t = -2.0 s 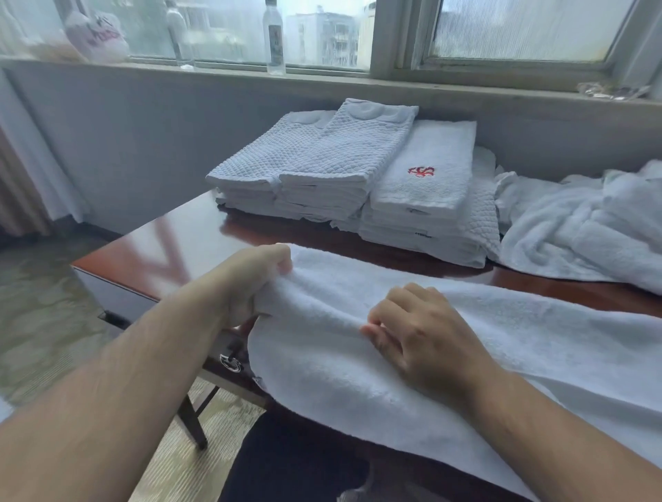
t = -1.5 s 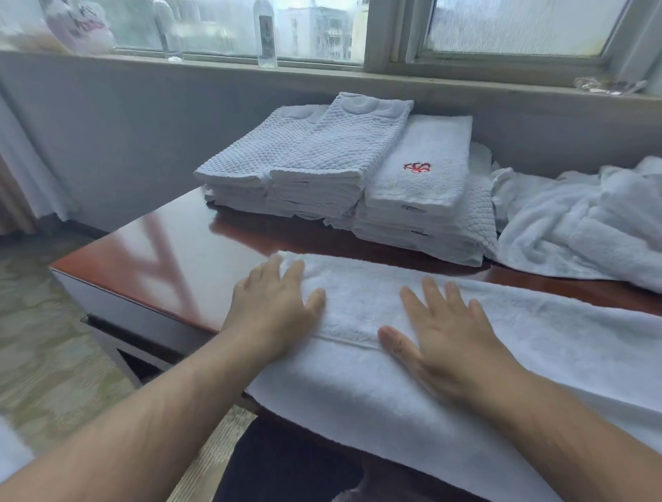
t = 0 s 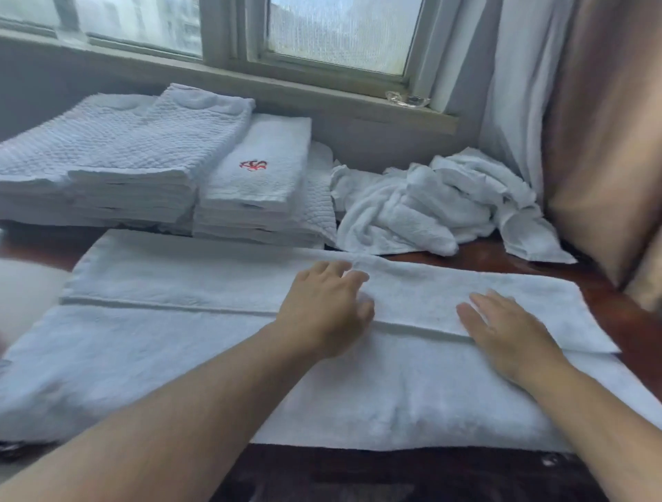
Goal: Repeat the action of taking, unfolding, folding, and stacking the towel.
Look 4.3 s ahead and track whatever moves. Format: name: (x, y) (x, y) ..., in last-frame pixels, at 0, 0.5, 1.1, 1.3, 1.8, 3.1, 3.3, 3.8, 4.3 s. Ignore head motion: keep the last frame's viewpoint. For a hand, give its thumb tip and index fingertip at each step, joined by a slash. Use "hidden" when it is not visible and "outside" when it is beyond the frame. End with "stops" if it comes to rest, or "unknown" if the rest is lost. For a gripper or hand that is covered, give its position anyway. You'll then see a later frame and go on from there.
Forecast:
white towel with purple flower logo: (336, 347) (298, 336) (321, 327) (316, 333) (318, 286) (400, 292) (393, 292) (392, 289) (403, 291)
left hand: (369, 295)/(366, 270) (418, 304)/(408, 284) (491, 449)/(467, 378) (443, 440)/(465, 380) (434, 293)/(417, 292) (213, 301)/(221, 262) (144, 317)/(163, 274) (142, 221)/(132, 233) (156, 240)/(136, 218)
right hand: (458, 303)/(466, 293) (518, 288)/(514, 282) (526, 434)/(514, 376) (547, 434)/(529, 385) (604, 317)/(607, 330) (282, 321)/(287, 308) (242, 310)/(249, 297) (240, 286)/(246, 277) (242, 286)/(253, 288)

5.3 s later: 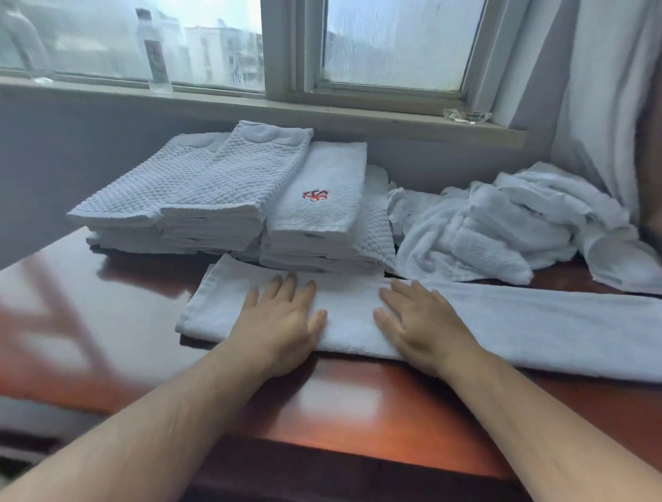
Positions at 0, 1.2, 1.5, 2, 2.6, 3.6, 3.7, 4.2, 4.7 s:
white towel with purple flower logo: (486, 323) (362, 312) (478, 325) (485, 333) (486, 338) (497, 308) (531, 318) (586, 334) (575, 344)
left hand: (321, 308)/(313, 280) (491, 333)/(506, 308) (304, 304)/(297, 287) (252, 316)/(208, 259) (264, 286)/(221, 222) (461, 277)/(468, 241) (502, 278)/(510, 243) (576, 316)/(581, 293) (571, 333)/(558, 301)
right hand: (377, 307)/(377, 291) (620, 317)/(637, 317) (382, 312)/(392, 288) (339, 322)/(333, 303) (326, 267)/(302, 298) (580, 250)/(564, 254) (631, 251)/(612, 257) outside (604, 310)/(607, 297)

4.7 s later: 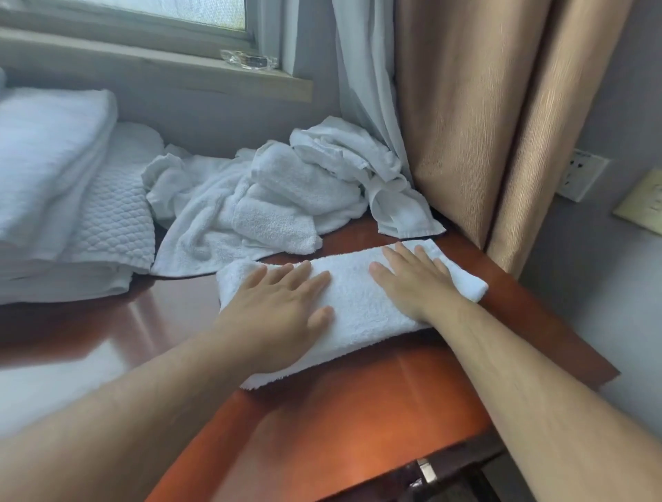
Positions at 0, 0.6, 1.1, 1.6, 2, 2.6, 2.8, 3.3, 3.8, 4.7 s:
white towel with purple flower logo: (352, 305) (267, 359) (160, 427) (131, 447) outside outside (17, 123) (70, 142) (70, 153) (34, 145)
left hand: (330, 304)/(330, 266) (195, 371)/(236, 326) outside outside unknown
right hand: (375, 264)/(384, 248) (256, 322)/(275, 286) (19, 437)/(43, 409) outside outside outside outside (48, 69)/(64, 89) (69, 95)/(101, 111) (18, 116)/(38, 119)

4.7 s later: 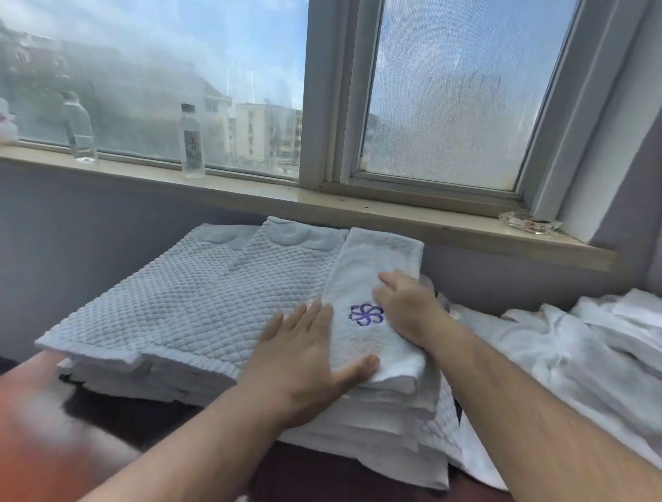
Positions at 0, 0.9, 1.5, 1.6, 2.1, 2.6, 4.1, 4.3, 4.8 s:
white towel with purple flower logo: (372, 300) (346, 247) stops
white towel with red flower logo: (626, 316) (626, 316) (626, 316) (626, 316) outside outside outside outside outside
left hand: (374, 357)/(330, 296) (613, 487)/(590, 437) (661, 447)/(652, 418) outside/(653, 414) (655, 438)/(646, 403) outside/(653, 383) outside outside outside
right hand: (381, 285)/(380, 281) outside outside outside outside outside outside outside outside

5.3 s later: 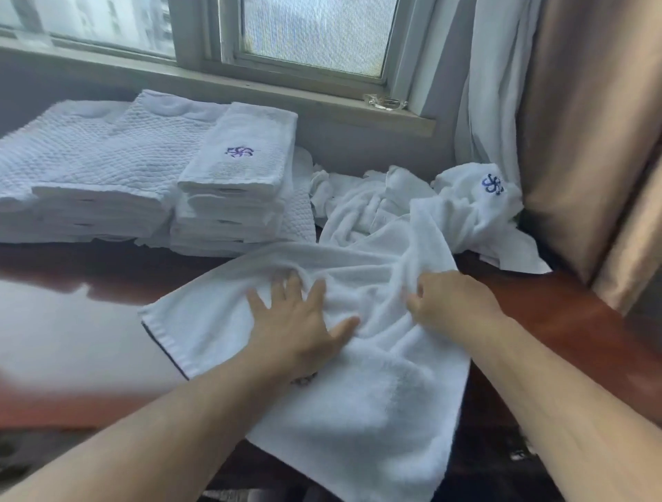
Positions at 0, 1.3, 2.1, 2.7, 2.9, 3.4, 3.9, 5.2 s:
white towel with red flower logo: (357, 321) (359, 333) (353, 343) (360, 355) (358, 353) (376, 352) (351, 340) (355, 339)
left hand: (356, 318)/(322, 281) (380, 365)/(393, 305) (367, 379)/(394, 326) (425, 357)/(429, 314) (414, 352)/(416, 310) (234, 279)/(236, 261) (195, 257)/(201, 256) (172, 242)/(167, 243)
right hand: (414, 288)/(420, 297) (498, 301)/(505, 309) (483, 276)/(501, 281) (484, 287)/(499, 267) (476, 280)/(490, 272) (322, 261)/(336, 280) (276, 287)/(293, 298) (246, 307)/(234, 315)

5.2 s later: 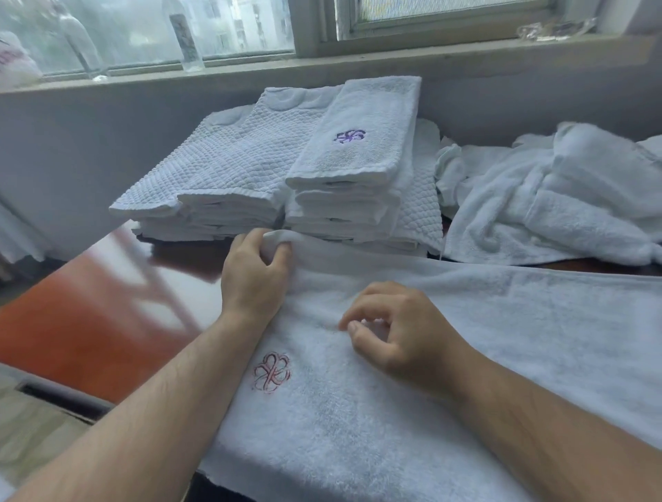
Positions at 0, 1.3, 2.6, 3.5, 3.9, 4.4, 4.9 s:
white towel with red flower logo: (496, 373) (444, 362) (432, 398) (457, 400) (452, 391) (456, 384) (476, 399)
left hand: (283, 242)/(279, 243) (210, 224)/(225, 218) (227, 317)/(244, 311) (566, 347)/(559, 312) (583, 353)/(562, 332) (539, 330)/(543, 337) (550, 320)/(552, 327)
right hand: (351, 326)/(339, 332) (324, 343)/(302, 307) (312, 372)/(312, 325) outside outside outside outside

